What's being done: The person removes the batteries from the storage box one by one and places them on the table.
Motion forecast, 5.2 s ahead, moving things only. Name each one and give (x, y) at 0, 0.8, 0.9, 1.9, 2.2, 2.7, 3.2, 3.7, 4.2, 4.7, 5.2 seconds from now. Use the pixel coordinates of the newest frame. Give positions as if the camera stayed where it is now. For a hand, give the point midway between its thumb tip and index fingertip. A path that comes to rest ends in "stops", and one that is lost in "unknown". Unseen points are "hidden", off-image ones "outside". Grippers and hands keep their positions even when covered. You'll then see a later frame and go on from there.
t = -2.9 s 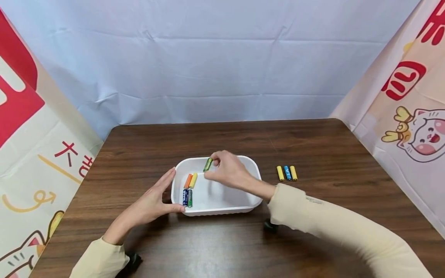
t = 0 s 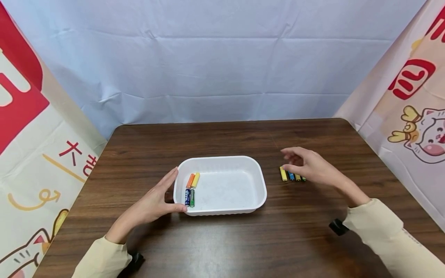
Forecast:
dark green and grey battery: (192, 198) (192, 198) (192, 198) (192, 197) (192, 198) (194, 195) (211, 181) (279, 149) (311, 158) (311, 173) (312, 173)
right hand: (286, 160) (214, 186) (210, 189) (197, 200) (196, 201) (199, 200) (218, 184) (282, 153) (313, 161) (315, 174) (315, 174)

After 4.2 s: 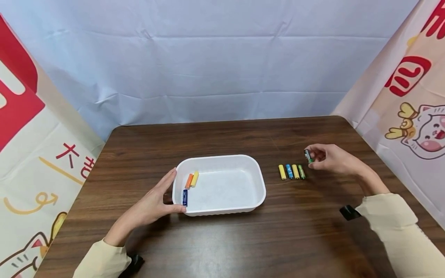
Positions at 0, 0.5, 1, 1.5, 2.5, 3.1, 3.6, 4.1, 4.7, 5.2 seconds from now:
dark green and grey battery: (309, 157) (310, 172) stops
yellow battery: (195, 179) (195, 179) (195, 179) (195, 179) (195, 179) (195, 179) (195, 179) (195, 180) (195, 181) (220, 163)
right hand: (311, 159) (313, 172) (313, 172) (313, 168) (234, 164) (206, 174) (202, 179) (200, 184) (200, 185) (226, 167)

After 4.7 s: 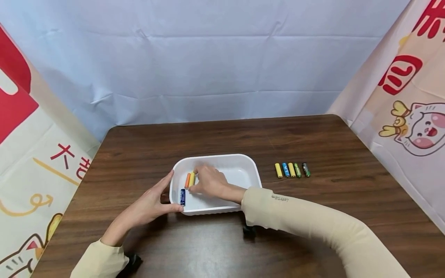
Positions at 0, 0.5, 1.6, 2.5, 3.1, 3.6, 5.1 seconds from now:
yellow battery: (192, 180) (216, 161) (312, 161) (314, 169) stops
right hand: (197, 184) (222, 166) (315, 163) (319, 171) (315, 165) (288, 159) (206, 172)

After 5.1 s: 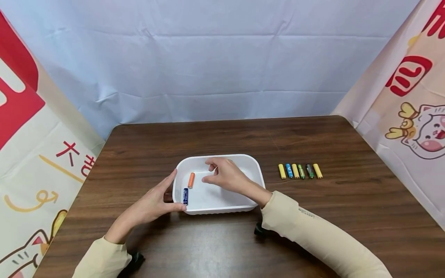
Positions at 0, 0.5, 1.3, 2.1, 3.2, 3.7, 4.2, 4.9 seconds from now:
orange battery: (191, 180) (191, 180) (191, 181) (193, 178) (236, 155) (271, 149) (295, 151) (323, 161)
right hand: (209, 172) (201, 176) (197, 181) (198, 182) (241, 159) (274, 156) (299, 153) (327, 163)

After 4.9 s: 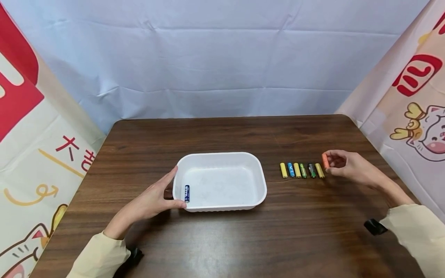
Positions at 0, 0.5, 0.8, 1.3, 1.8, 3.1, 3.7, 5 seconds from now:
orange battery: (325, 161) (329, 170) (329, 171) (329, 171) (330, 170) hidden (332, 172) (332, 172)
right hand: (329, 163) (332, 172) (333, 172) (334, 171) (334, 169) (293, 159) (224, 177) (191, 195)

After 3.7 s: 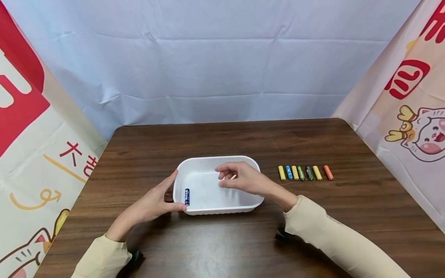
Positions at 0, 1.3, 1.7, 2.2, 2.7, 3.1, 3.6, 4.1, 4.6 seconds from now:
dark blue battery: (187, 197) (187, 196) (188, 195) (203, 174) (273, 152) (320, 147) (341, 163) (339, 171) (337, 172)
right hand: (224, 178) (191, 198) (193, 198) (211, 177) (276, 155) (323, 151) (344, 165) (343, 171) (342, 173)

